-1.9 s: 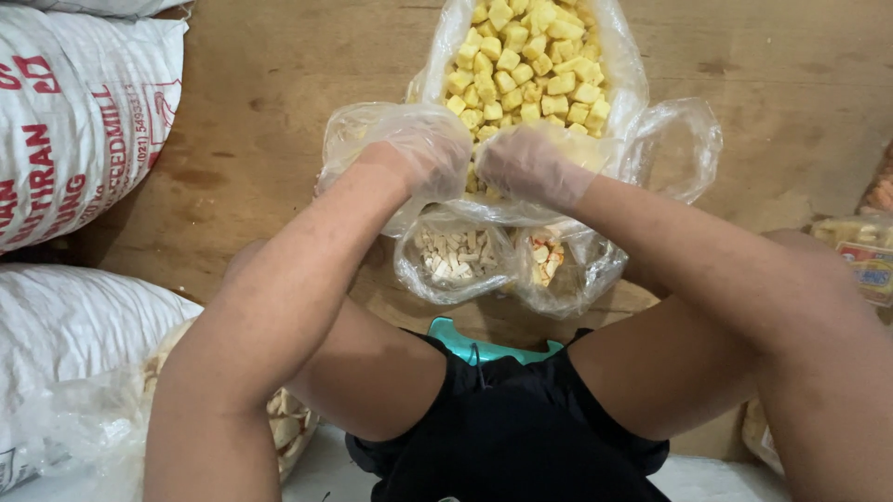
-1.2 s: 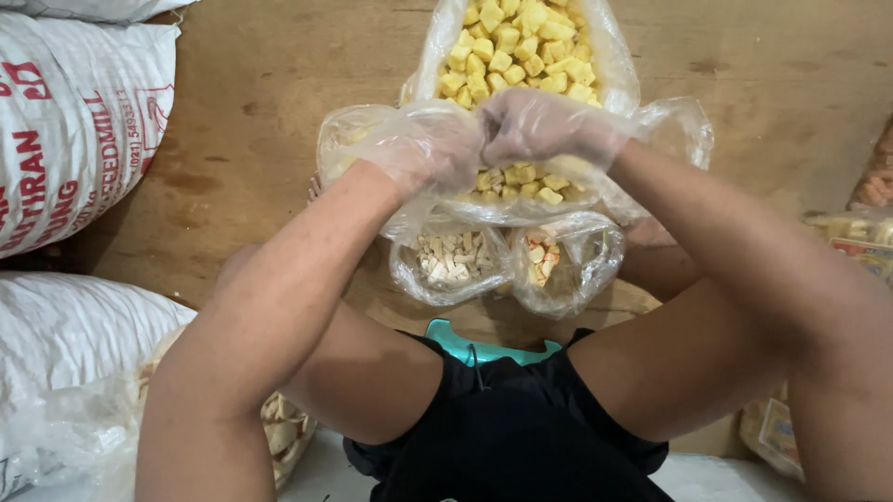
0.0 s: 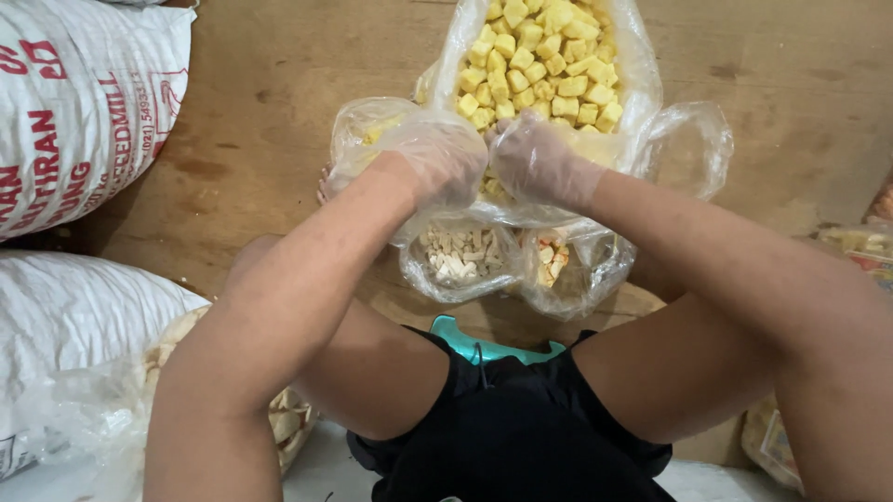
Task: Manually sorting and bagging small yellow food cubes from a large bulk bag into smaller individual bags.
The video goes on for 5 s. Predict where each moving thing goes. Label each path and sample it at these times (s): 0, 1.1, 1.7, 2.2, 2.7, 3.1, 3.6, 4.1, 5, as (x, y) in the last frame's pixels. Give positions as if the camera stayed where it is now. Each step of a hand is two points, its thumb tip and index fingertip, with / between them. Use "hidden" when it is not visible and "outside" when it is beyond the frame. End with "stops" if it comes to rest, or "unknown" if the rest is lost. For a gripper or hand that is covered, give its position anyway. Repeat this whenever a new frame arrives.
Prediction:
left hand: (460, 195)/(449, 185) (486, 134)/(468, 158) (508, 212)/(459, 196) (491, 157)/(477, 180) (443, 192)/(442, 195) (424, 159)/(426, 169) (433, 152)/(431, 166) (487, 151)/(453, 159) (439, 200)/(440, 207)
right hand: (507, 160)/(509, 163) (516, 162)/(520, 162) (529, 133)/(546, 155) (514, 177)/(521, 174) (495, 198)/(513, 207) (495, 179)/(519, 201) (506, 182)/(507, 198) (499, 168)/(514, 166) (557, 193)/(558, 188)

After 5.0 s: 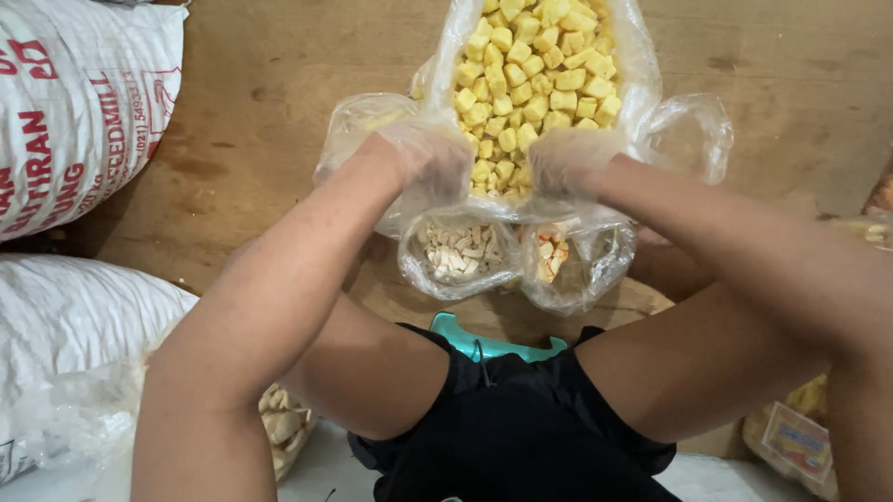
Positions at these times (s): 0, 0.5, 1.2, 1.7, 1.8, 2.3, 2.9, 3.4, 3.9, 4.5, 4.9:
white food chunk: hidden hidden hidden (467, 235) (446, 260) hidden hidden hidden hidden hidden hidden
left hand: (435, 196)/(437, 204) (431, 175)/(429, 184) (462, 166)/(458, 168) (445, 221)/(441, 212) (438, 220)/(432, 211) (439, 190)/(433, 186) (451, 165)/(447, 165) (488, 128)/(458, 151) (469, 165)/(466, 180) (442, 179)/(435, 184) (436, 167)/(425, 178)
right hand: (555, 188)/(556, 183) (518, 188)/(539, 175) (518, 164)/(542, 177) (494, 166)/(476, 155) (502, 177)/(486, 181) (506, 170)/(515, 178) (505, 163)/(513, 184) (482, 99)/(472, 125) (484, 117)/(487, 153) (487, 194)/(481, 185) (482, 163)/(490, 181)

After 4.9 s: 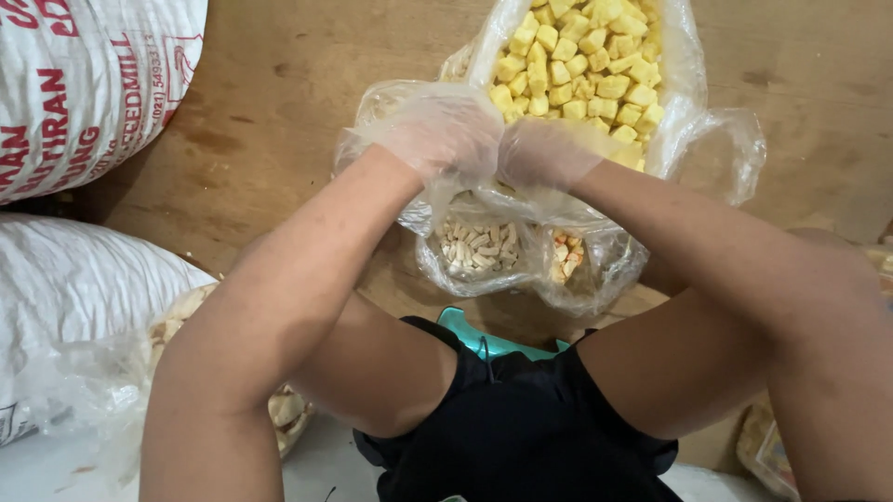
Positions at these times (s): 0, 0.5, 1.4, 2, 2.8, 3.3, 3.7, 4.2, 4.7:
yellow food cube: hidden hidden (585, 105) (595, 90) (557, 93) hidden hidden hidden hidden
left hand: (472, 162)/(462, 174) (451, 135)/(458, 157) (587, 68)/(566, 89) (519, 129)/(518, 137) (544, 97)/(513, 121) (455, 158)/(432, 146) (454, 151)/(446, 145) (457, 141)/(458, 152) (463, 127)/(465, 145)
right hand: (515, 162)/(523, 181) (503, 159)/(503, 159) (567, 66)/(555, 107) (570, 106)/(583, 128) (557, 86)/(549, 124) (543, 158)/(525, 152) (522, 166)/(521, 178) (524, 151)/(518, 171) (523, 128)/(538, 146)

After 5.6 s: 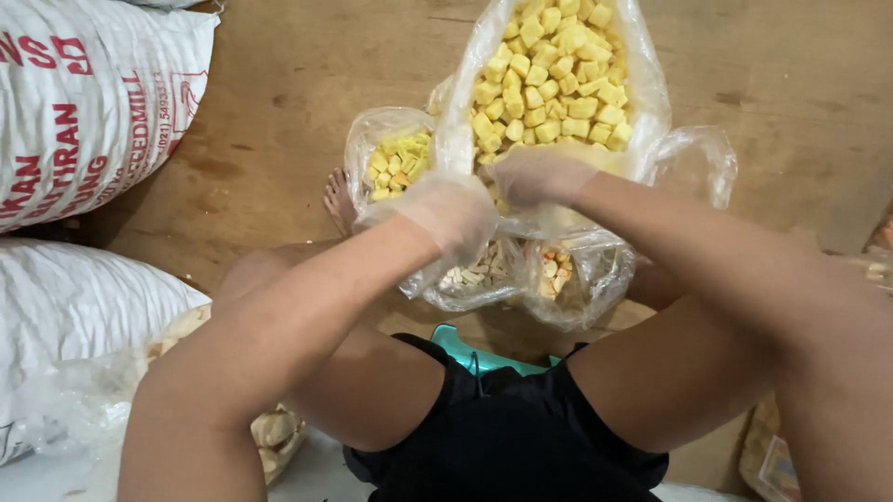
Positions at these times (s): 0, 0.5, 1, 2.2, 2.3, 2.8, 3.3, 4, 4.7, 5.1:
left hand: (456, 245)/(452, 242) (444, 227)/(444, 214) (452, 195)/(452, 189) (487, 234)/(474, 231) (472, 246)/(472, 235) (463, 209)/(456, 187) (457, 203)/(452, 185) (468, 192)/(462, 171) (471, 177)/(465, 173) (477, 162)/(484, 174)
right hand: (500, 190)/(500, 203) (482, 193)/(501, 205) (512, 176)/(519, 193) (511, 189)/(499, 176) (504, 189)/(492, 180) (487, 192)/(488, 193) (481, 194)/(492, 190) (468, 200)/(489, 197) (501, 175)/(505, 177) (518, 165)/(508, 138)

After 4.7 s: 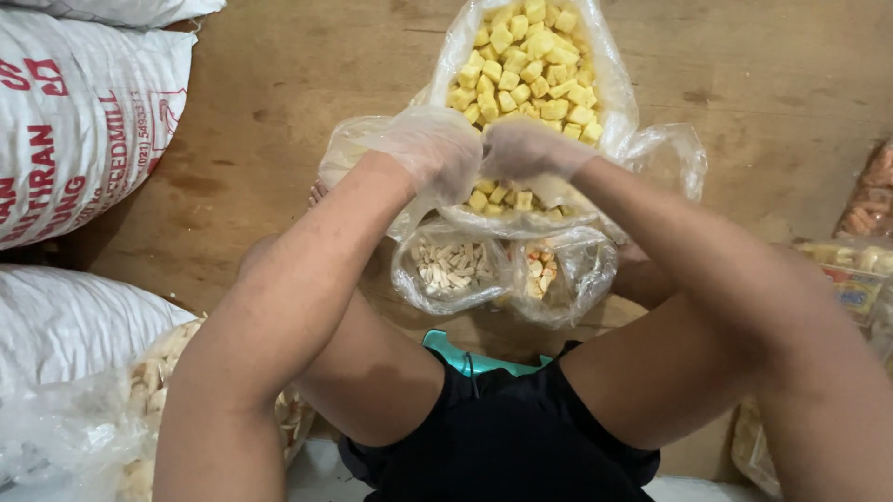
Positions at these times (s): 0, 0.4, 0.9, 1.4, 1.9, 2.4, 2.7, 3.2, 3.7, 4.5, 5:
left hand: (448, 182)/(442, 178) (450, 167)/(456, 177) (456, 189)/(451, 182) (459, 208)/(458, 201) (445, 194)/(451, 184) (443, 192)/(440, 185) (467, 172)/(458, 172) (449, 159)/(448, 173) (435, 207)/(428, 219) (429, 201)/(433, 206) (475, 158)/(471, 172)
right hand: (479, 180)/(483, 181) (490, 167)/(480, 142) (504, 172)/(495, 166) (523, 177)/(515, 187) (511, 174)/(511, 190) (475, 172)/(495, 176) (479, 155)/(477, 177) (467, 150)/(463, 157) (478, 206)/(492, 205) (500, 185)/(505, 181) (502, 150)/(506, 170)

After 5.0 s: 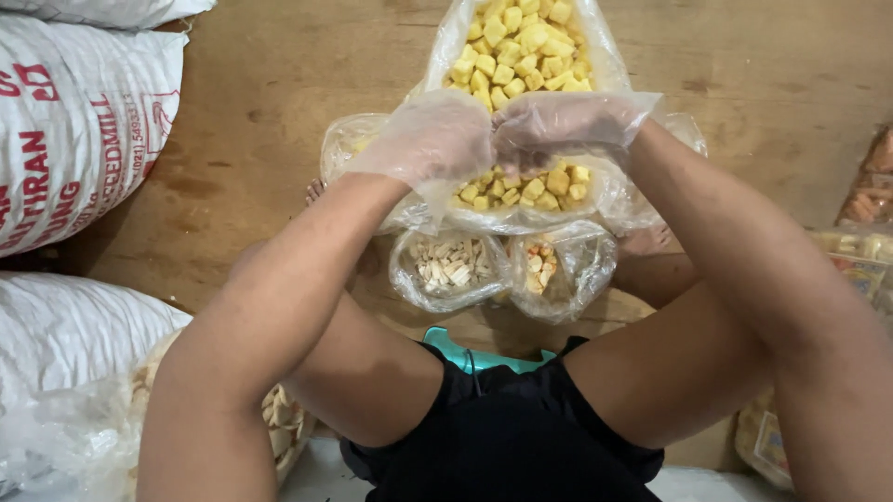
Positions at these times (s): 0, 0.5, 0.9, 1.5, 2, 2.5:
left hand: (470, 156)/(466, 171) (474, 153)/(469, 169) (405, 150)/(420, 143) (506, 148)/(475, 148) (474, 177)/(459, 179) (454, 185)/(455, 189)
right hand: (498, 147)/(502, 167) (507, 190)/(503, 189) (528, 218)/(472, 214) (506, 167)/(513, 176) (596, 244)/(599, 242) (586, 232)/(601, 220)

